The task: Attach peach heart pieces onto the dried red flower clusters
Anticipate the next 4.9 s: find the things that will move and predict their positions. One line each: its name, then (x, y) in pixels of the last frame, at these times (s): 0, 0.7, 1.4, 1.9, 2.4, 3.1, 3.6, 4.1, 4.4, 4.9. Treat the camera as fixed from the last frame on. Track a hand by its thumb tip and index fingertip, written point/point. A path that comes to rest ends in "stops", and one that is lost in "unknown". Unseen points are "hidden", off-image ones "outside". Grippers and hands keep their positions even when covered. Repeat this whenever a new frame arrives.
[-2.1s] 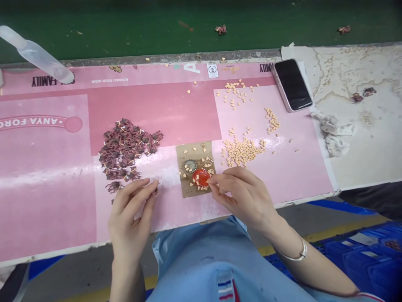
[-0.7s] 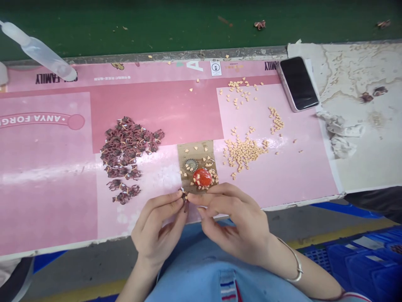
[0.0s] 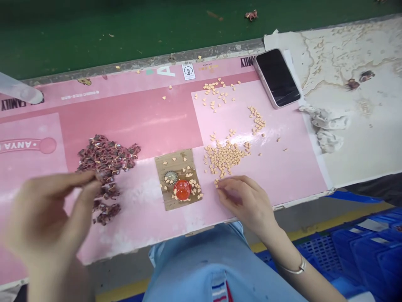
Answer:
dried red flower cluster: hidden hidden hidden (120, 184) (110, 220) (129, 229) (143, 235) (151, 235) (151, 234) (143, 214)
peach heart piece: hidden hidden hidden (213, 183) (204, 193) (185, 198) (180, 200) (161, 228) (162, 222) hidden
right hand: (222, 186)/(219, 189) (219, 186)/(212, 190) (216, 187)/(208, 192) (219, 186)/(215, 191) (211, 191)/(206, 197) (193, 197)/(189, 218) (188, 197)/(192, 215) (171, 220)/(183, 251) (176, 223)/(175, 255) (237, 180)/(242, 186)

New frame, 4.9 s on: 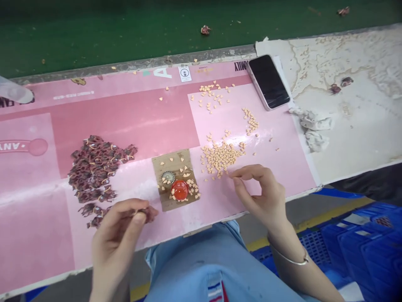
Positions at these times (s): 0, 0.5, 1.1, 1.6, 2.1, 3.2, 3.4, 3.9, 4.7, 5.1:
dried red flower cluster: (144, 213) (90, 75) (87, 47) stops
dried red flower cluster: hidden hidden hidden (133, 170) (135, 205) (166, 228) (169, 230) (170, 222) (112, 48) (115, 39)
peach heart piece: hidden hidden (220, 178) (186, 197) (185, 196) (159, 240) (158, 241) (162, 228) hidden hidden
left hand: (142, 207)/(141, 208) (85, 72)/(75, 68) (98, 91)/(99, 91) (138, 172)/(141, 172) (134, 206)/(139, 200) (151, 237)/(152, 218) (152, 238)/(154, 222) (158, 226)/(150, 226) (96, 53)/(85, 56) (91, 51)/(80, 39)
right hand: (234, 179)/(239, 184) (227, 176)/(219, 180) (226, 179)/(230, 190) (191, 196)/(192, 214) (193, 197)/(185, 211) (165, 228)/(189, 271) (163, 230)/(187, 273) (179, 231)/(175, 263) (234, 169)/(225, 172) (233, 174)/(231, 181)

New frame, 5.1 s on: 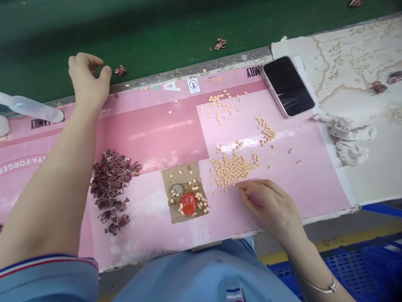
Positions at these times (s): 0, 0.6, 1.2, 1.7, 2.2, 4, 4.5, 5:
dried red flower cluster: hidden (139, 176) (125, 242) (135, 249) (154, 264) (130, 88) stops
peach heart piece: hidden hidden (195, 213) (191, 213) (167, 258) hidden hidden hidden
peach heart piece: hidden hidden hidden hidden hidden hidden (222, 188) (194, 209)
left hand: (108, 73)/(99, 63) (143, 173)/(141, 171) (145, 220)/(150, 213) (154, 232)/(151, 225) (160, 256)/(166, 244) (101, 78)/(89, 72) (129, 171)/(129, 164) (131, 179)/(135, 174)
right hand: (244, 189)/(241, 196) (241, 192)/(247, 209) (203, 213)/(209, 233) (200, 212)/(199, 233) (175, 247)/(189, 294) (252, 173)/(248, 177) (227, 188)/(229, 200) (199, 212)/(198, 232)

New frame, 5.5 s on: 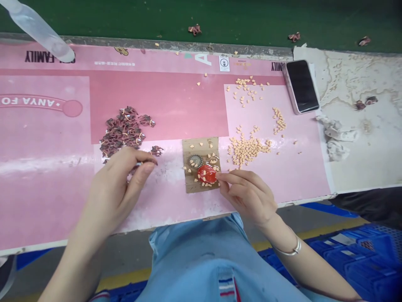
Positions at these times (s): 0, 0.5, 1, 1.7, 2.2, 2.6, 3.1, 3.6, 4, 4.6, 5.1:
dried red flower cluster: (150, 163) (187, 210) (191, 208) (207, 213) (211, 214) (246, 193) (230, 119) (214, 49) outside stops
dried red flower cluster: hidden hidden hidden hidden hidden hidden hidden hidden hidden (161, 130) (201, 214)
peach heart piece: (217, 176) (205, 201) (207, 203) (210, 207) (217, 202) (222, 199) hidden hidden hidden hidden hidden
peach heart piece: hidden hidden hidden hidden hidden hidden hidden hidden (266, 147) (272, 162) (212, 206)
left hand: (150, 161)/(155, 167) (201, 220)/(192, 217) (208, 219)/(196, 218) (209, 209)/(209, 226) (215, 203)/(213, 223) (233, 197)/(222, 206) unknown
right hand: (220, 179)/(222, 196) (210, 199)/(243, 242) (202, 211)/(225, 238) (214, 205)/(249, 219) (218, 216)/(242, 241) (243, 208)/(267, 204) (279, 150)/(278, 153) (276, 146)/(270, 151) (271, 149)/(271, 154) (271, 166)/(299, 173) (216, 200)/(249, 228)

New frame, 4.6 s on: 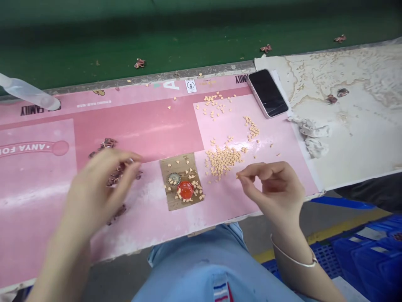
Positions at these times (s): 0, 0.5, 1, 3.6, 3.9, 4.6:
dried red flower cluster: (129, 162) (166, 237) (159, 222) hidden (128, 68) (128, 68)
peach heart piece: (237, 175) (168, 230) (182, 207) hidden hidden hidden
left hand: (140, 162)/(143, 163) (171, 231)/(178, 231) (160, 219)/(169, 217) unknown
right hand: (238, 179)/(259, 184) (174, 223)/(195, 250) (186, 206)/(197, 229) (258, 155)/(260, 156) (256, 158)/(258, 162) (196, 193)/(200, 210)

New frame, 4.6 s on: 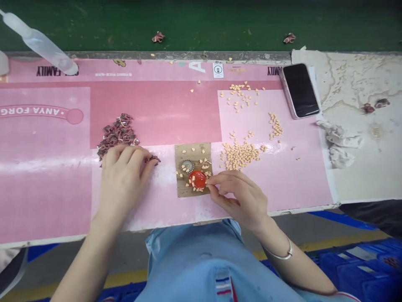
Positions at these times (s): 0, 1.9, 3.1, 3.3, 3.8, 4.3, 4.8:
dried red flower cluster: (153, 159) (194, 207) hidden hidden (180, 35) stops
peach heart piece: (207, 182) (194, 199) hidden hidden hidden hidden hidden
left hand: (154, 158)/(151, 160) (189, 196)/(189, 191) unknown
right hand: (211, 183)/(215, 200) (208, 211)/(218, 230) (272, 156)/(261, 143) (258, 166)/(244, 153) (264, 171)/(258, 166) (259, 173)/(252, 170) (257, 177)/(256, 174)

